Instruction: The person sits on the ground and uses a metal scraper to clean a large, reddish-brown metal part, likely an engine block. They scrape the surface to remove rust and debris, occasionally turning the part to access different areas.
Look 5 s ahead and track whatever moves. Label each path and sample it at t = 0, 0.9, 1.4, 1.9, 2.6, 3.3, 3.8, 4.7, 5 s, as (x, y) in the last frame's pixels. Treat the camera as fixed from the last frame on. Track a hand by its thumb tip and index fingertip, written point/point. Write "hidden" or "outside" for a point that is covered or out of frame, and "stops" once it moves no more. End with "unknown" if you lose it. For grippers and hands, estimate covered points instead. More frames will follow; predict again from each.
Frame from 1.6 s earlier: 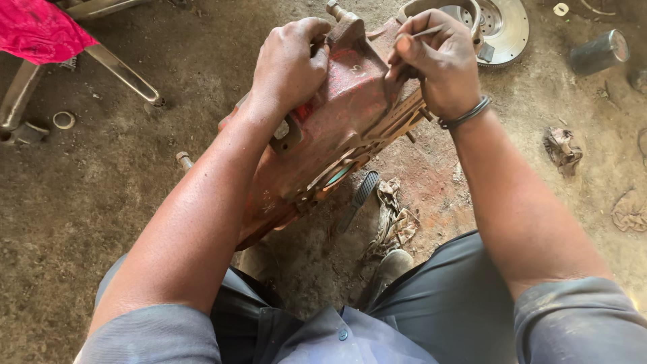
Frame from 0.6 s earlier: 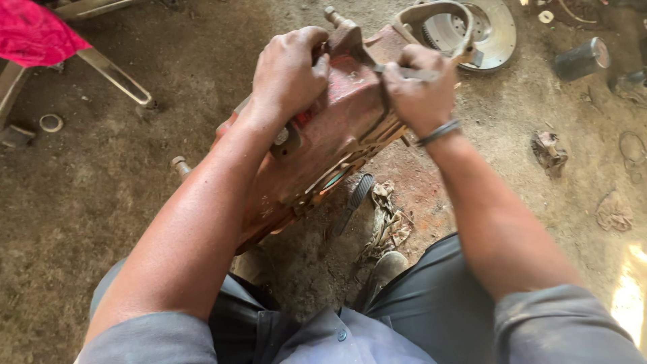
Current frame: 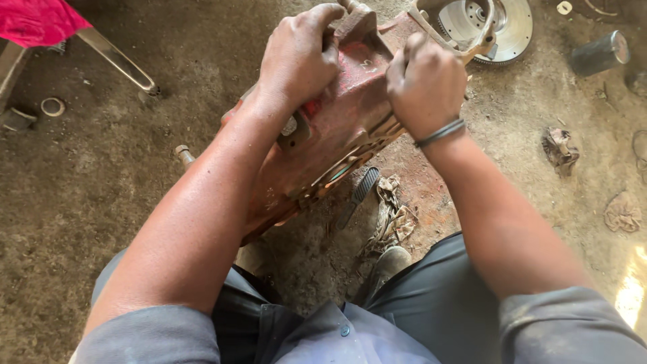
flat metal scraper blade: (426, 54) (436, 44) (428, 40) (409, 54) (417, 53) (422, 47) (426, 44) (413, 55) (409, 57)
right hand: (404, 52)/(409, 64) (399, 47)/(399, 59) (397, 39)/(399, 46) (379, 53)/(380, 62) (386, 47)/(385, 59) (399, 44)/(396, 52) (396, 37)/(392, 42) (380, 47)/(386, 54) (380, 54)/(379, 67)

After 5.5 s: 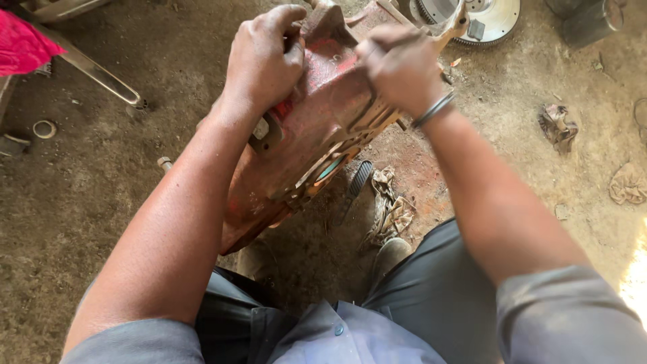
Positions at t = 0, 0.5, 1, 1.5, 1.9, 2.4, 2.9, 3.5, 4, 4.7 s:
flat metal scraper blade: (391, 42) (395, 42) (394, 34) (394, 29) (372, 50) (383, 39) (388, 32) (391, 32) (377, 38) (375, 47)
right hand: (360, 40)/(368, 54) (362, 40)/(368, 52) (363, 30)/(363, 38) (366, 27)/(362, 28) (344, 50)/(351, 62) (350, 35)/(353, 43) (362, 35)/(363, 50) (360, 27)/(357, 37) (350, 39)/(352, 45) (345, 52)/(353, 67)

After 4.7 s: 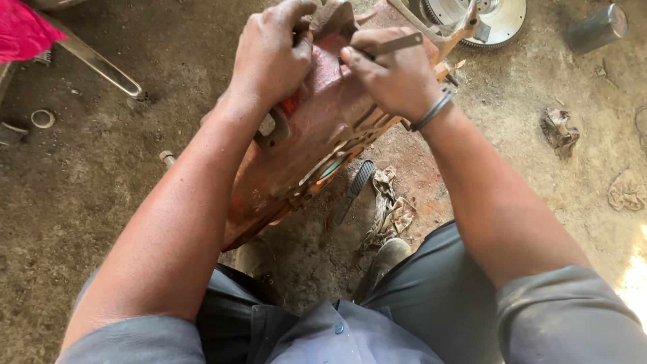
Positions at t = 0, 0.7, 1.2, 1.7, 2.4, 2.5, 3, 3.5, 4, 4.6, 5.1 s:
flat metal scraper blade: (382, 49) (395, 23) (391, 27) (385, 29) (378, 43) (388, 36) (369, 49) (375, 47) (380, 39) (380, 43) (392, 34)
left hand: (307, 31)/(312, 5) (303, 28)/(307, 6) (305, 28)/(309, 4) (306, 27)/(310, 4) (305, 30)/(310, 6) (309, 26)/(313, 2) (307, 27)/(313, 5) (308, 28)/(312, 5) (303, 16)/(306, 8) (304, 12)/(306, 7) (306, 14)/(300, 20)
right hand: (352, 52)/(359, 68) (356, 25)/(362, 30) (362, 23)/(365, 37) (360, 25)/(365, 29) (351, 43)/(352, 45) (353, 34)/(357, 40) (338, 53)/(352, 64) (342, 50)/(357, 62) (349, 42)/(358, 39) (349, 43)/(361, 51) (356, 34)/(354, 41)

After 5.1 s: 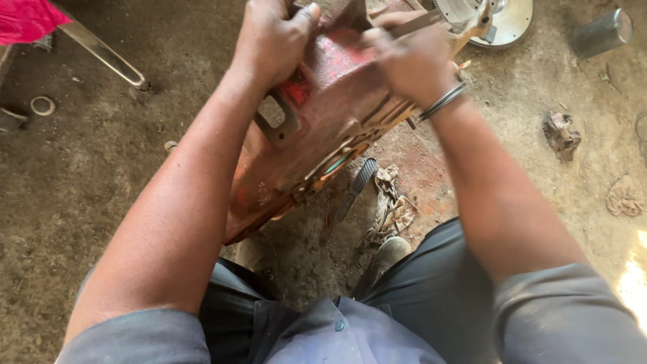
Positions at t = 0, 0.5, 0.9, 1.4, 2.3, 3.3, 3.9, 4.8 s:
flat metal scraper blade: (402, 30) (371, 57) (405, 28) (378, 79) (387, 81) (412, 46) (372, 38) (366, 28)
left hand: (316, 6)/(310, 13) (315, 4)/(307, 6) (319, 4)/(307, 13) (317, 11)/outside (314, 14)/outside (312, 11)/outside outside outside
right hand: (366, 29)/(363, 37) (341, 64)/(350, 66) (373, 32)/(368, 40) (356, 67)/(362, 91) (361, 70)/(364, 82) (380, 34)/(379, 43) (344, 27)/(347, 42) (342, 12)/(349, 28)

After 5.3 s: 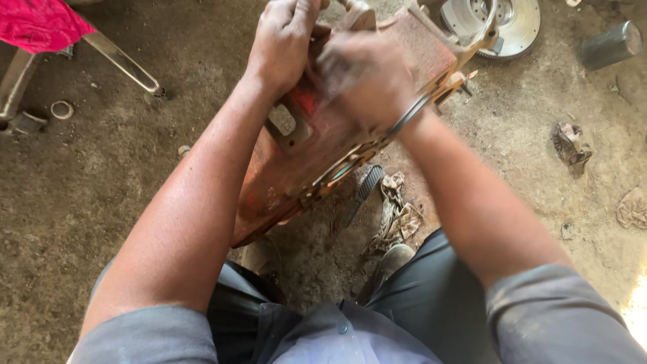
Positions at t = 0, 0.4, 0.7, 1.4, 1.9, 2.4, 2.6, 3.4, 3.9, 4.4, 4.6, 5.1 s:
flat metal scraper blade: (349, 69) (361, 49) (364, 61) (381, 39) (372, 50) (344, 79) (374, 57) (384, 39) (366, 49) (345, 72) (365, 70) (392, 54)
left hand: outside/(319, 4) outside/(319, 7) outside/(319, 6) outside/(318, 16) outside/(318, 15) outside/(314, 13) outside/(314, 23) (315, 1)/(314, 20) (312, 3)/(314, 26) outside/(312, 14) outside/(312, 18) (319, 1)/(313, 20)
right hand: (334, 62)/(327, 62) (336, 38)/(334, 42) (328, 60)/(342, 72) (351, 31)/(357, 37) (346, 46)/(349, 60) (326, 75)/(331, 82) (350, 42)/(362, 64) (362, 28)/(364, 37) (343, 37)/(350, 54) (328, 70)/(336, 85) (337, 57)/(348, 80) (360, 44)/(370, 53)

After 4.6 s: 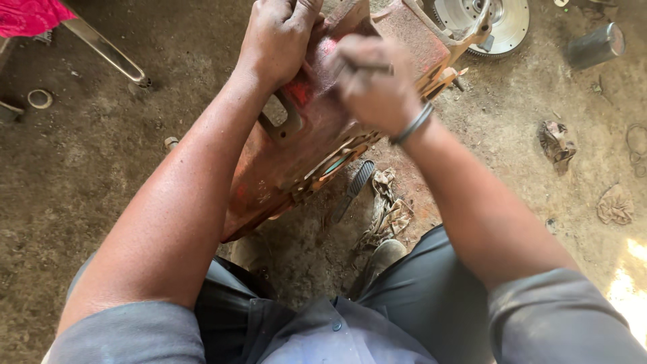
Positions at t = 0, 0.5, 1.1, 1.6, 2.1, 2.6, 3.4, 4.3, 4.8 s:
flat metal scraper blade: (364, 67) (392, 51) (378, 80) (394, 76) (403, 71) (380, 91) (370, 111) (354, 81) (336, 73)
right hand: (336, 53)/(347, 76) (359, 40)/(370, 49) (346, 59)/(354, 76) (365, 50)/(363, 67) (378, 51)/(369, 66) (349, 71)/(348, 87) (343, 88)/(345, 107) (339, 63)/(333, 78) (320, 63)/(326, 70)

